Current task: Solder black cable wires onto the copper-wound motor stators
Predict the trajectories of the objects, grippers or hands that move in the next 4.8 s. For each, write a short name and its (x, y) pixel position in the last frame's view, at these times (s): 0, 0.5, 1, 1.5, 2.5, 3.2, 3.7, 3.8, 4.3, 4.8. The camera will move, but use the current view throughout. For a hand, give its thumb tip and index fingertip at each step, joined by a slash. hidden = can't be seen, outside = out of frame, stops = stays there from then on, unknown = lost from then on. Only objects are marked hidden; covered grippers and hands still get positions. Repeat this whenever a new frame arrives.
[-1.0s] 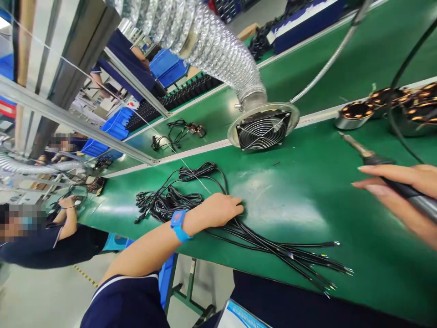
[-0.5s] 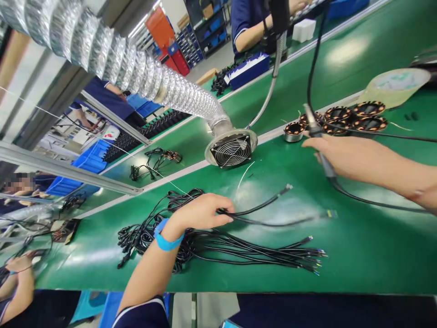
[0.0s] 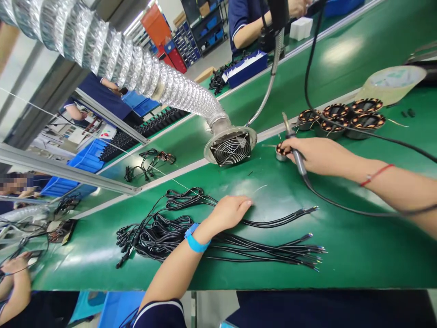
soldering iron: (297, 155) (301, 196) (299, 202) (297, 202) (302, 190) (330, 191) (335, 195) (333, 193) (316, 199) (312, 201)
copper-wound motor stator: (283, 151) (288, 198) (283, 201) (281, 201) (287, 193) (286, 188) stops
thin silver solder wire: (188, 190) (195, 192) (195, 194) (200, 187) (202, 189) (205, 194) (211, 189) (211, 189) (209, 186) (207, 191)
left hand: (250, 201)/(253, 209) (266, 190)/(260, 198) (257, 191)/(260, 200) (273, 187)/(269, 195) (275, 198)/(274, 206) (284, 216)/(275, 216) (280, 205)/(276, 215) (281, 205)/(278, 216) (276, 196)/(280, 217) (286, 203)/(279, 215)
right hand: (288, 154)/(281, 150) (285, 195)/(278, 186) (284, 208)/(273, 190) (283, 205)/(272, 191) (281, 196)/(279, 177) (306, 188)/(297, 173) (299, 192)/(299, 172) (299, 192)/(300, 172) (286, 200)/(289, 181) (285, 201)/(285, 185)

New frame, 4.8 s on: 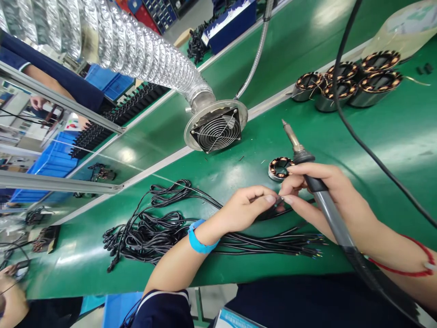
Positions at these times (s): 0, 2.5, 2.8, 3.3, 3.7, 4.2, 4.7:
soldering iron: (321, 194) hidden (319, 186) (319, 186) (302, 180) (284, 174) (284, 172)
thin silver solder wire: (190, 189) (187, 185) (188, 185) (187, 185) (185, 185) (184, 185) (181, 185)
left hand: (285, 196)/(275, 207) (253, 172)/(251, 178) (254, 172)/(251, 178) (253, 172)/(251, 178) (253, 172)/(251, 177) (255, 172)/(252, 177) (251, 175)/(247, 178)

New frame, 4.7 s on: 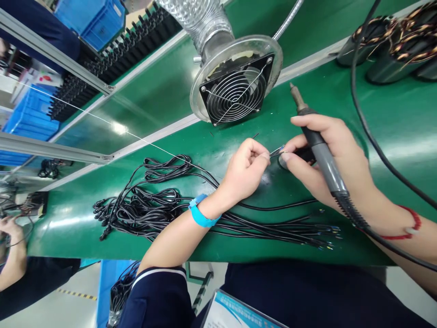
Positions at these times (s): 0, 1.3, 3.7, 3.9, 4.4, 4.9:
soldering iron: (321, 152) (324, 154) (372, 204) (387, 203) (382, 204) (378, 204)
coiled black cable: (175, 168) (177, 167) (186, 166) stops
thin silver solder wire: (181, 159) (192, 150) (192, 164) stops
left hand: (268, 154)/(263, 158) (270, 149)/(269, 143) (272, 169)/(272, 172) stops
right hand: (285, 154)/(286, 123) (284, 160)/(289, 123) (335, 194)/(329, 190) (350, 203)/(336, 196) unknown

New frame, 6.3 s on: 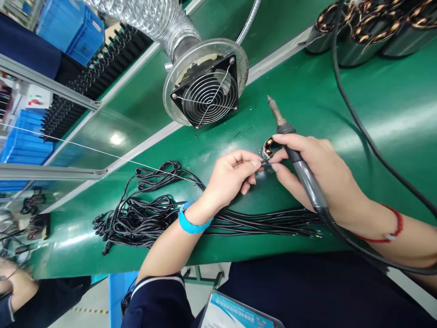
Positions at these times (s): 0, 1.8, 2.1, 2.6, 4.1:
soldering iron: (300, 168) (358, 206) (356, 205) (345, 195) (292, 159)
copper-wound motor stator: (274, 150) (279, 148) (279, 148) (279, 148) (275, 159)
thin silver solder wire: (174, 176) (179, 164) (180, 163) (180, 163) (172, 175)
left hand: (263, 160)/(260, 164) (251, 163)/(256, 166) (251, 162)/(256, 166) (252, 162)/(257, 165) (259, 158)/(247, 163)
right hand: (275, 163)/(268, 140) (320, 199)/(320, 195) (314, 198)/(312, 194) (302, 182)/(296, 170) (269, 162)/(256, 141)

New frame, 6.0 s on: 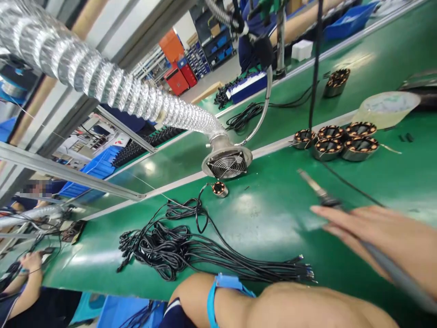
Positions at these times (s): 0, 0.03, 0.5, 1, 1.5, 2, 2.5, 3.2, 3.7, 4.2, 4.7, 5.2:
soldering iron: hidden hidden (338, 157) (306, 196) (282, 214) (284, 217) (285, 220) (288, 213) (287, 218) (297, 217) (318, 224) (320, 227)
copper-wound motor stator: (327, 149) (327, 149) (323, 149) (293, 186) (268, 209) (272, 213) (272, 216) (276, 211) (275, 214) (275, 211) stops
coiled black cable: hidden hidden hidden hidden hidden hidden hidden hidden hidden (236, 252) (226, 243) (222, 244)
thin silver solder wire: (164, 196) (164, 196) (164, 196) (164, 195) (182, 192) (188, 195) (191, 195) (193, 193) (195, 198) (184, 214) (193, 214) (196, 215)

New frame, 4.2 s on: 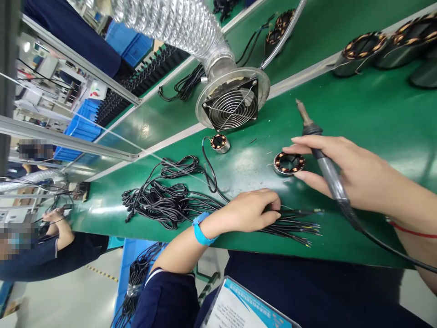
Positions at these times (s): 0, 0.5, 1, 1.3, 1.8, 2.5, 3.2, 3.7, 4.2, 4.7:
soldering iron: (326, 169) (373, 176) (370, 180) (352, 181) (335, 181) (341, 193) (336, 193) (335, 190) (322, 164) (306, 165)
coiled black cable: (236, 207) (226, 202) (222, 203) (223, 202) (213, 200) (208, 184) stops
thin silver solder wire: (178, 173) (187, 173) (190, 173) (190, 169) (186, 168) (191, 179) stops
left hand: (280, 215)/(277, 215) (289, 199)/(269, 196) (288, 182)/(271, 187) (297, 172)/(283, 190) (290, 183)/(275, 187) (262, 159)/(259, 163) (263, 157)/(259, 162) stops
right hand: (295, 171)/(288, 143) (311, 171)/(325, 140) (309, 169)/(310, 146) (300, 178)/(310, 146) (289, 177)/(296, 150) (307, 184)/(311, 181) (303, 185)/(308, 182) (301, 183)/(307, 175) (287, 154)/(283, 129) (279, 165)/(282, 136)

